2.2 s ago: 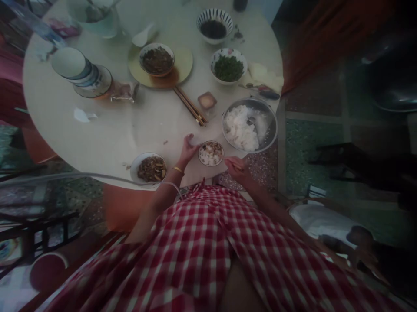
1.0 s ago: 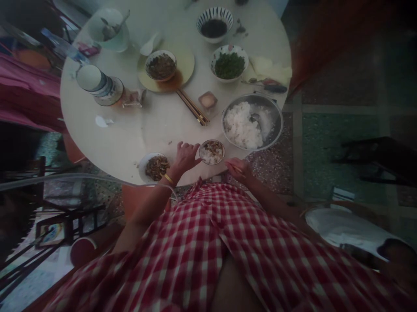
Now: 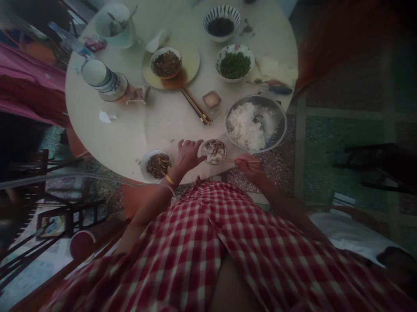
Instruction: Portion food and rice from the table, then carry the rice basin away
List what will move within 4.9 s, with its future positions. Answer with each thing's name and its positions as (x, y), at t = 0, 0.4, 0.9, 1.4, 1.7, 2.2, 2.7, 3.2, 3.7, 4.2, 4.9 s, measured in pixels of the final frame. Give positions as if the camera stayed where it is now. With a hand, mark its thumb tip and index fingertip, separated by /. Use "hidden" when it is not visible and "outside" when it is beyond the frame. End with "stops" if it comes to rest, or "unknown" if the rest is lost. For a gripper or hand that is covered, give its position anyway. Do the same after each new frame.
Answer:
pair of wooden chopsticks: (241, 161) (238, 161) (237, 155) (236, 147) (232, 158) (225, 135) (229, 151) (230, 155) (228, 151) (230, 147) (233, 133)
left hand: (205, 157)/(202, 142) (194, 150)/(184, 141) (193, 150)/(178, 143) (209, 158)/(205, 153) (210, 159)/(204, 152) stops
right hand: (236, 160)/(232, 163) (230, 160)/(225, 160) (229, 155)/(228, 160) (235, 143)/(232, 146) (227, 158)/(225, 159) (221, 126)/(222, 136) (225, 154)/(224, 155) (225, 156)/(225, 159) (223, 153)/(223, 155) (224, 147)/(225, 152) (230, 126)/(230, 134)

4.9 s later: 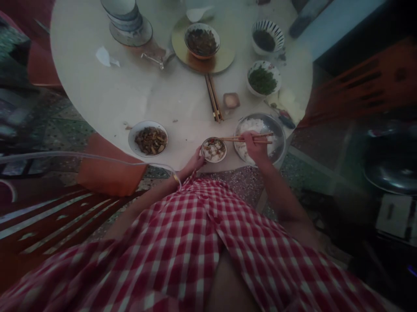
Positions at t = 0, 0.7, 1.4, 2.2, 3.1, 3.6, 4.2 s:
small bowl of rice with toppings: (214, 150) (213, 149) (213, 149) (214, 150) (213, 150) (214, 149) (193, 147)
pair of wooden chopsticks: (242, 140) (230, 161) (234, 151) (238, 154) (239, 152) (233, 148) (233, 120)
left hand: (206, 156)/(201, 146) (205, 157)/(201, 147) (208, 156)/(202, 147) (206, 157)/(202, 147) (207, 158)/(203, 147) (211, 154)/(208, 149) (190, 154)/(190, 142)
right hand: (245, 133)/(239, 139) (225, 161)/(221, 162) (230, 146)/(226, 153) (237, 150)/(233, 157) (238, 146)/(232, 152) (233, 142)/(229, 151) (227, 113)/(222, 125)

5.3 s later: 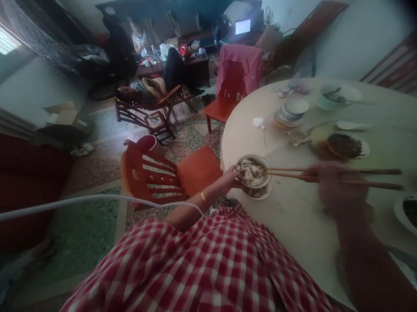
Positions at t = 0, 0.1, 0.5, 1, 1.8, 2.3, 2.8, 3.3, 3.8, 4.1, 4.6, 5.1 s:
small bowl of rice with toppings: (253, 172) (250, 169) (246, 164) (254, 167) (252, 166) (256, 169) (255, 168) (254, 168) (254, 168) (254, 170) stops
pair of wooden chopsticks: (328, 181) (321, 176) (301, 165) (318, 178) (310, 172) (312, 181) (301, 178) (325, 178) (307, 175) (316, 170) (288, 173) (291, 166)
left hand: (243, 179)/(243, 169) (241, 177)/(241, 168) (238, 172)/(238, 162) (243, 173)/(246, 164) (242, 173)/(244, 164) (245, 175)/(248, 167) (244, 173)/(247, 166) (243, 173)/(247, 166) (243, 173)/(246, 165) (244, 174)/(247, 167) stops

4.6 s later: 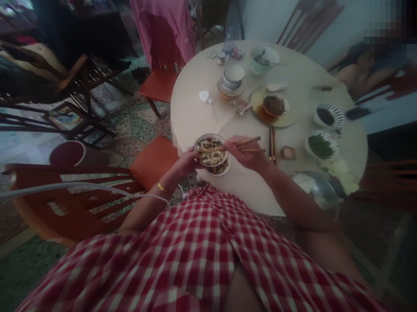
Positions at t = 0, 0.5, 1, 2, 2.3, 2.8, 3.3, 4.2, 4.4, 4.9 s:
small bowl of rice with toppings: (211, 151) (213, 153) (213, 148) (212, 146) (212, 147) (210, 147) (208, 146) (209, 146) (210, 148) (207, 143)
pair of wooden chopsticks: (238, 148) (238, 140) (245, 141) (259, 136) (240, 136) (234, 149) (242, 140) (247, 136) (250, 132) (255, 124)
right hand: (231, 140)/(230, 149) (230, 133)/(230, 143) (229, 139)/(229, 146) (248, 129)/(244, 138) (230, 131)/(229, 140) (229, 143)/(227, 150) (233, 131)/(230, 140) (242, 124)/(239, 135) (242, 120)/(237, 133) (240, 117)/(237, 128)

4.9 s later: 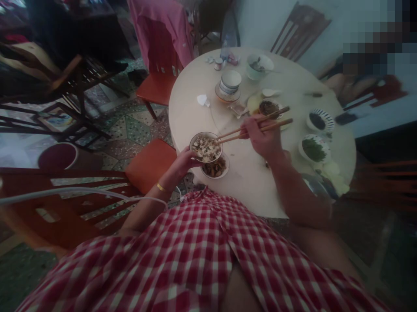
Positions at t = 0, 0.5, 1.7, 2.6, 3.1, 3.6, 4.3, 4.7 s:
small bowl of rice with toppings: (206, 147) (201, 144) (190, 122) (192, 121) (190, 114) stops
pair of wooden chopsticks: (253, 129) (230, 135) (235, 119) (247, 139) (272, 169) (250, 164) (256, 174) (255, 175)
left hand: (198, 157)/(199, 148) (195, 153)/(195, 144) (186, 136)/(190, 129) (188, 133)/(190, 126) (186, 123)/(187, 120) (198, 150)/(202, 148) (198, 149)/(198, 149) (202, 157)/(203, 152)
right hand: (239, 122)/(235, 132) (224, 122)/(223, 134) (241, 105)/(233, 116) (266, 140)/(259, 141) (289, 178)/(283, 176) (267, 173)/(259, 170) (275, 184)/(269, 182) (274, 183)/(267, 183)

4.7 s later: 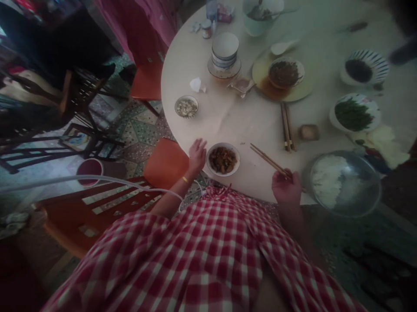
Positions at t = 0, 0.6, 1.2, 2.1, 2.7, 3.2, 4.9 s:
pair of wooden chopsticks: (272, 162) (270, 156) (269, 157) (273, 163) (271, 172) (237, 171) (280, 197)
left hand: (209, 153)/(209, 146) (209, 144)/(205, 133) (211, 151)/(208, 141) (209, 147)/(204, 150) (187, 97)/(186, 102) unknown
right hand: (297, 169)/(289, 171) (295, 164)/(286, 165) (294, 166)/(285, 166) (299, 173)/(290, 174) (291, 183)/(283, 181) (256, 174)/(248, 176) (311, 212)/(296, 211)

